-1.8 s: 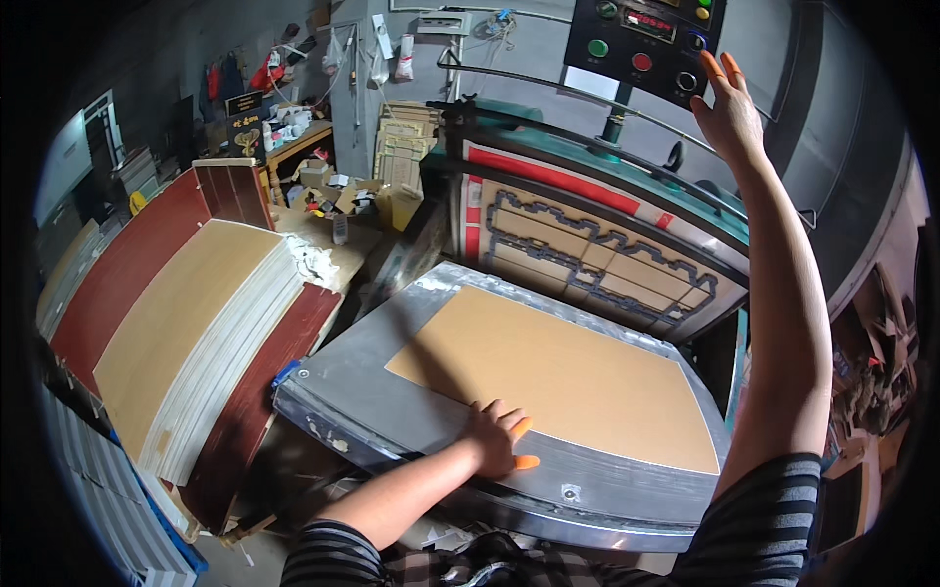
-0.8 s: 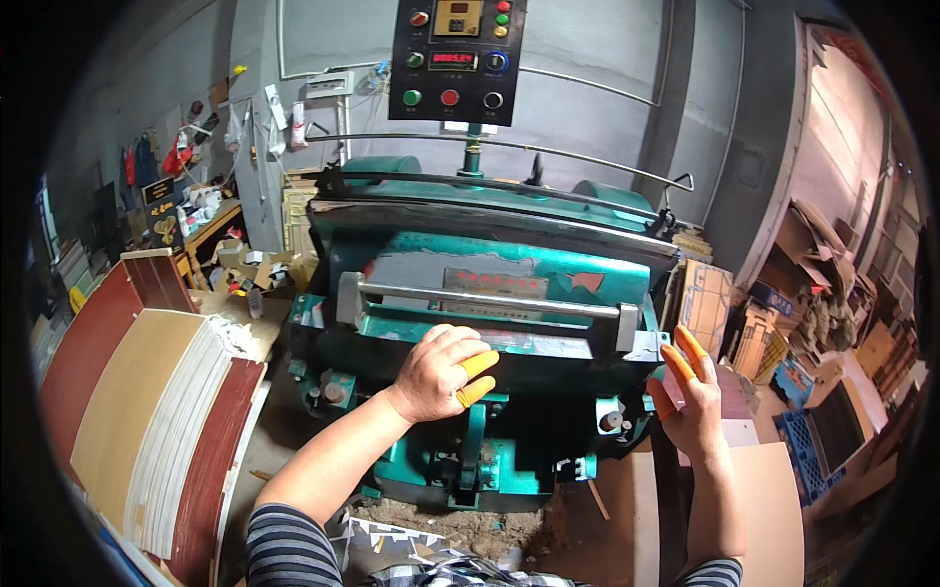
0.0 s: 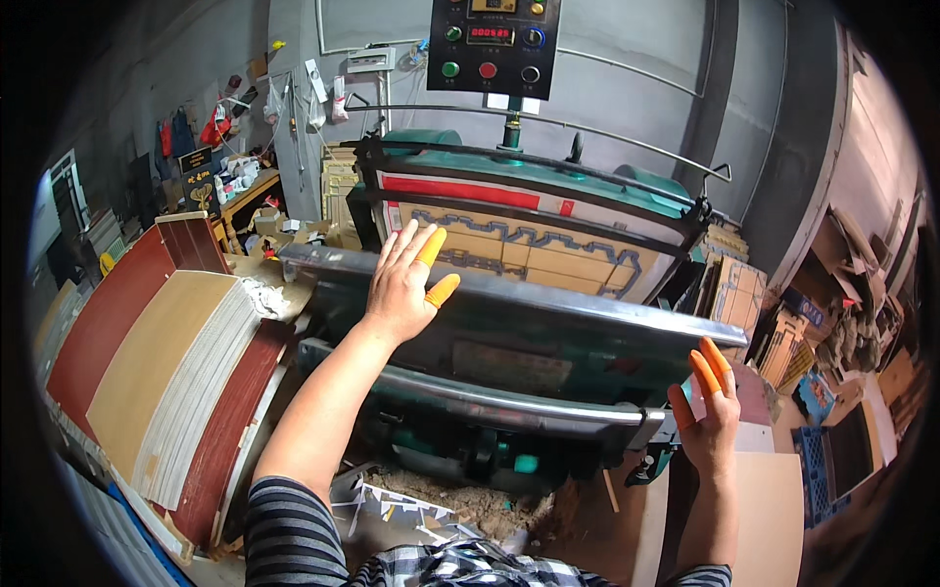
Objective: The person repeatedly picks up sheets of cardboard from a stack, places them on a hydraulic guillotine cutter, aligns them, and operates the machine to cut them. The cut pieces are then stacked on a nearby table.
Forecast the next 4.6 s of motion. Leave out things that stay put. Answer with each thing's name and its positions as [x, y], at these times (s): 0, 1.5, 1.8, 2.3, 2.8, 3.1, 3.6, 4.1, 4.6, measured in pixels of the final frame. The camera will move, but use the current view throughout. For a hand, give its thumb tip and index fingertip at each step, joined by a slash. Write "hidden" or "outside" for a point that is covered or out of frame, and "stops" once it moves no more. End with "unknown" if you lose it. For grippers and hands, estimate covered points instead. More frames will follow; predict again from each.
tan cardboard sheet: hidden [74, 371] [101, 395] [119, 365] [151, 351] stops
tan cardboard sheet: [767, 521] [767, 521] [767, 521] [767, 521] [767, 521] [767, 521] [794, 539] [770, 454] [486, 394]
right hand: [679, 390]/[694, 357] [267, 356]/[231, 324] [195, 345]/[178, 330] [194, 388]/[205, 371] [488, 571]/[488, 564] outside outside [774, 526]/[784, 497] [536, 447]/[527, 428]

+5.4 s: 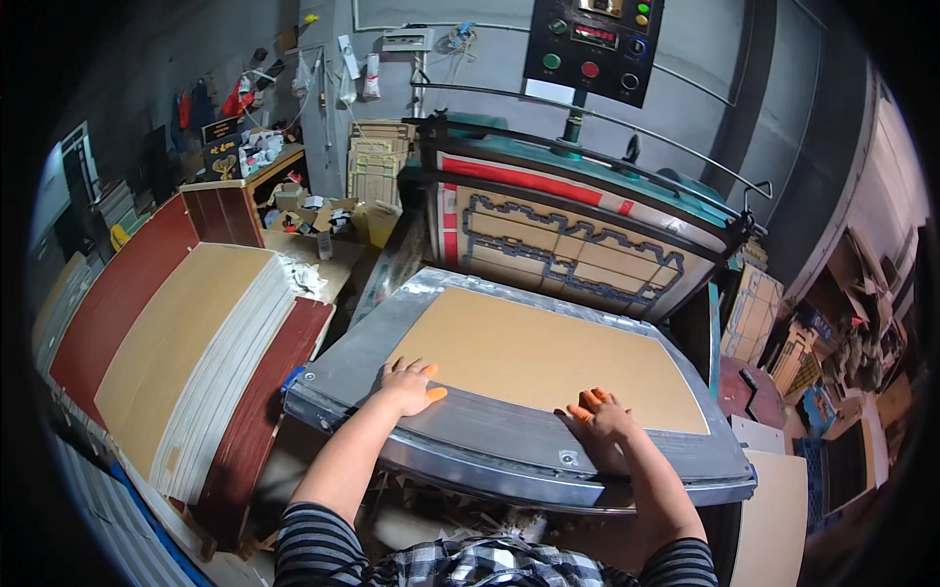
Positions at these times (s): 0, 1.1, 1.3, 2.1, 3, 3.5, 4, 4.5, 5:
tan cardboard sheet: [543, 357] [554, 357] [543, 361] [543, 361] [543, 361] [543, 361] [543, 361] [543, 361] [554, 426]
left hand: [443, 391]/[431, 365] [515, 430]/[504, 393] [519, 428]/[504, 393] [530, 434]/[515, 395] [634, 354]/[643, 329] [575, 448]/[581, 428] [482, 404]/[480, 352] [451, 387]/[436, 340] [401, 461]/[416, 428]
right hand: [565, 411]/[583, 389] [567, 392]/[582, 374] [601, 247]/[618, 210] [634, 117]/[631, 86] [733, 338]/[747, 297] [678, 441]/[696, 419] [684, 489]/[700, 468] [643, 430]/[663, 409] [661, 505]/[670, 484]

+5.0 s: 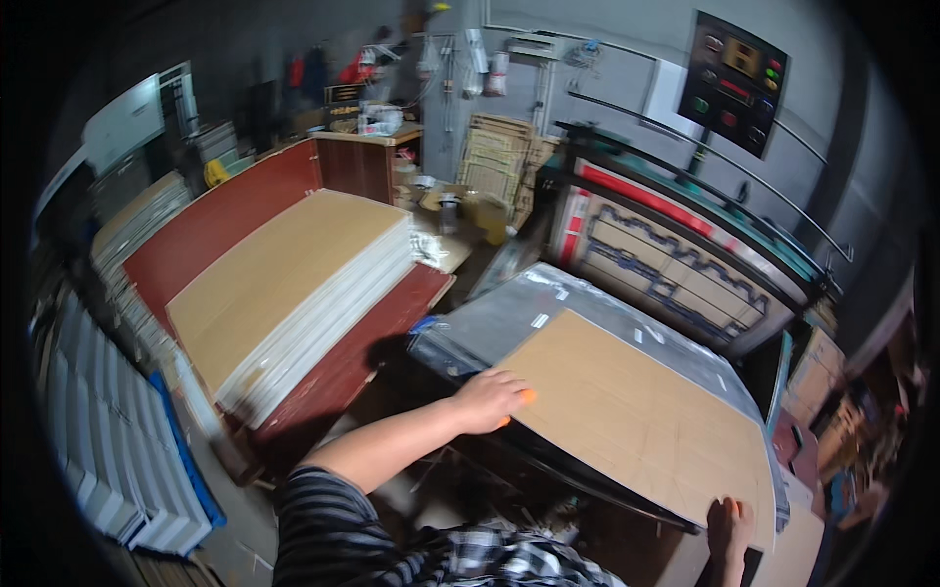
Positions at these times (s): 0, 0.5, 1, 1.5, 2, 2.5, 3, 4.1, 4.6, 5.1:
tan cardboard sheet: [639, 426] [594, 301] [273, 263] [275, 289] [277, 275] [282, 265] stops
tan cardboard sheet: [795, 540] [795, 540] [795, 540] [795, 540] [795, 540] [795, 540] outside [679, 378] [661, 357] [676, 361]
left hand: [507, 423]/[532, 395] [433, 201]/[470, 201] [157, 366]/[155, 348] [214, 396]/[209, 381] [226, 357]/[223, 354] [302, 295]/[289, 266] [598, 354]/[613, 333] [576, 392]/[572, 361] [564, 375]/[556, 349] [559, 377]/[551, 349]
right hand: [712, 516]/[724, 498] [717, 434]/[711, 412] [358, 243]/[347, 229] [395, 441]/[390, 424] [432, 475]/[426, 459] [713, 558]/[714, 562] outside [659, 425]/[661, 414] [643, 406]/[646, 393] [638, 411]/[643, 394]

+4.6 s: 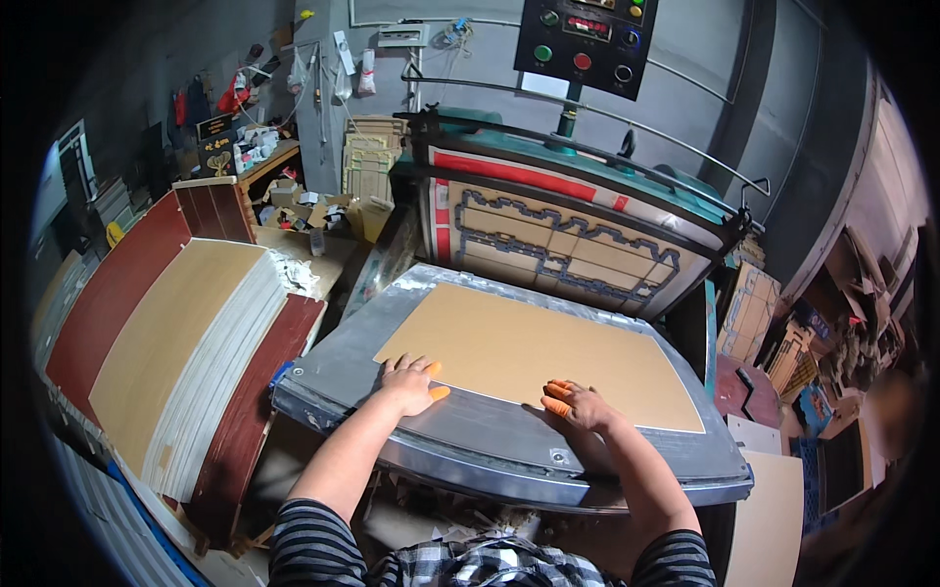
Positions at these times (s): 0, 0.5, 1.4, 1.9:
tan cardboard sheet: [543, 355] [564, 354] [536, 335] [536, 335]
left hand: [446, 390]/[434, 363] [441, 394]/[428, 364] [489, 428]/[476, 391] [496, 406]/[485, 372]
right hand: [544, 405]/[549, 387] [537, 413]/[544, 389] [627, 107]/[629, 73] [648, 132]/[655, 94]

